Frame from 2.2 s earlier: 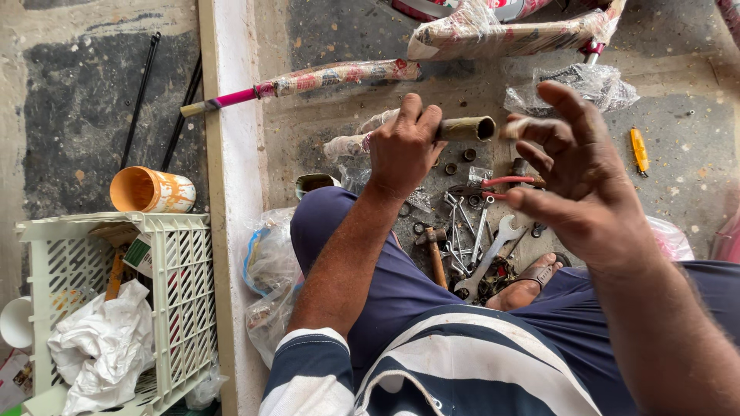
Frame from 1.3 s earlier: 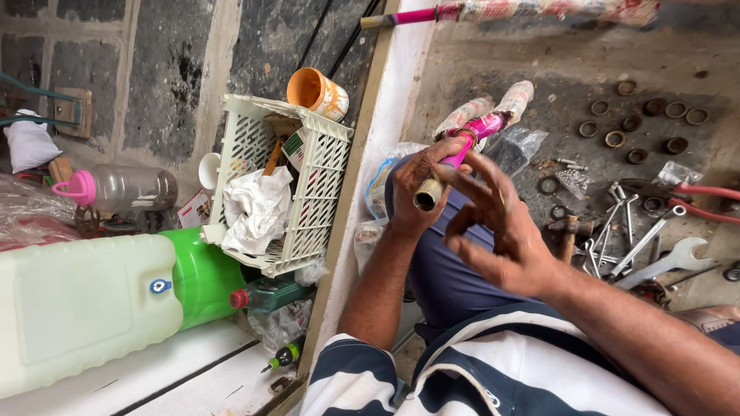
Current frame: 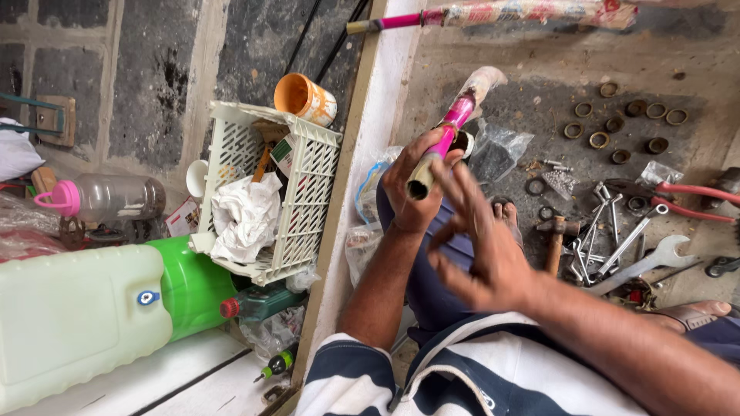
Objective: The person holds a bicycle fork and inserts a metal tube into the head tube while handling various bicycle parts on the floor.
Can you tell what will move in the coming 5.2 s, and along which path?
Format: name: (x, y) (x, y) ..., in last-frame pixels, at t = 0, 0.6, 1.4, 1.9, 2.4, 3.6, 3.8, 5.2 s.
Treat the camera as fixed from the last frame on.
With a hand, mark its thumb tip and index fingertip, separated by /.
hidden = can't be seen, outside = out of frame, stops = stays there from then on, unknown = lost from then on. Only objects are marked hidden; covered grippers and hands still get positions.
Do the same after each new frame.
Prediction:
pink bicycle fork with wrapped legs: (458, 116) (495, 105) (573, 97) (558, 79) (561, 76) (561, 75) (561, 74) (570, 72)
left hand: (460, 152)/(437, 131) (496, 140)/(488, 113) (584, 115)/(579, 79) (594, 112)/(587, 76) (591, 108)/(585, 71) (593, 102)/(586, 66) (593, 103)/(584, 65) (600, 101)/(590, 65)
right hand: (443, 256)/(469, 170) (520, 240)/(596, 139) (601, 194)/(586, 146) (733, 284)/(739, 93) (628, 244)/(726, 96) (572, 184)/(676, 97) (550, 167)/(664, 56) (667, 102)/(712, 15)

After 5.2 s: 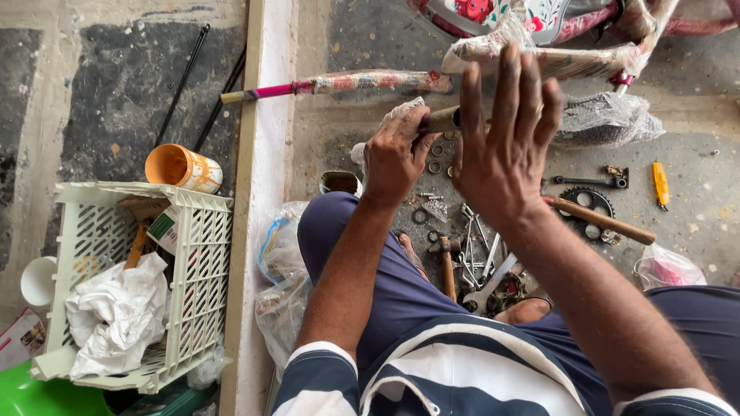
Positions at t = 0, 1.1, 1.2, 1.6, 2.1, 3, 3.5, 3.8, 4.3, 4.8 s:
pink bicycle fork with wrapped legs: (414, 113) (414, 112) (410, 113) (418, 113) (428, 120) (440, 117) (434, 108) (427, 111) (422, 109) (420, 107)
left hand: (439, 132)/(426, 107) (440, 132)/(427, 108) (435, 128)/(421, 103) (450, 134)/(437, 108) (488, 140)/(481, 113) (480, 136)/(471, 110) (466, 128)/(455, 102) (468, 131)/(458, 103) (463, 128)/(453, 101) (457, 125)/(446, 98)
right hand: (477, 128)/(483, 70) (585, 163)/(476, 136) (584, 157)/(477, 138) (517, 127)/(543, 29) (570, 98)/(577, 47) (735, 183)/(636, 66) (691, 195)/(595, 106) (686, 153)/(581, 68) (660, 149)/(552, 75) (672, 184)/(571, 95)

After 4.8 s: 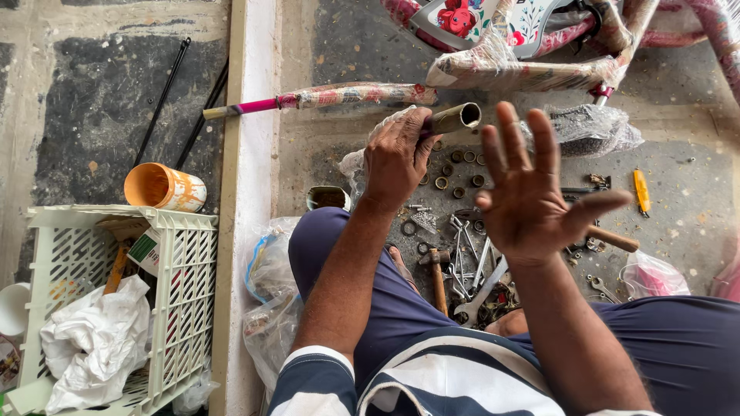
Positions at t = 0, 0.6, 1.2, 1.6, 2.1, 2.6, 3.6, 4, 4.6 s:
pink bicycle fork with wrapped legs: (402, 118) (409, 117) (408, 119) (402, 122) (399, 121) (396, 123) (392, 131) (325, 148) (303, 167)
left hand: (439, 134)/(427, 109) (434, 132)/(421, 108) (427, 138)/(414, 114) (427, 142)/(416, 118) (427, 142)/(416, 118) (427, 142)/(417, 118) (406, 153)/(396, 130) (341, 173)/(317, 160) (319, 169)/(295, 179)
right hand: (647, 191)/(546, 107) (662, 157)/(553, 86) (468, 190)/(472, 150) (469, 186)/(469, 154) (527, 221)/(460, 205) (580, 183)/(499, 162) (466, 186)/(481, 115) (363, 252)/(353, 166) (321, 269)/(332, 167)

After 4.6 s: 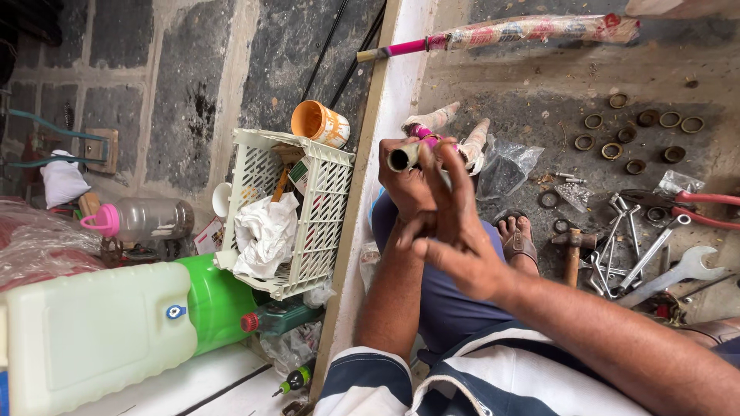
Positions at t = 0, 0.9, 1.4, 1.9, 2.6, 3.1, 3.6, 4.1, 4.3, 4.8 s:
pink bicycle fork with wrapped legs: (430, 139) (430, 143) (421, 142) (447, 139) (454, 145) (463, 145) (459, 147) (455, 149) (445, 125) (396, 102)
left hand: (446, 143)/(419, 151) (451, 147)/(424, 153) (475, 151)/(440, 153) (495, 170)/(473, 149) (499, 160)/(472, 147) (503, 158)/(477, 143) (502, 162)/(479, 147) (490, 155)/(462, 142) (469, 124)/(452, 107) (346, 84)/(350, 86)
right hand: (422, 244)/(454, 146) (430, 239)/(467, 149) (441, 229)/(430, 187) (502, 265)/(536, 174) (503, 252)/(534, 182) (538, 232)/(473, 204) (708, 220)/(525, 150) (719, 237)/(554, 162) (643, 237)/(541, 173) (605, 243)/(603, 212)

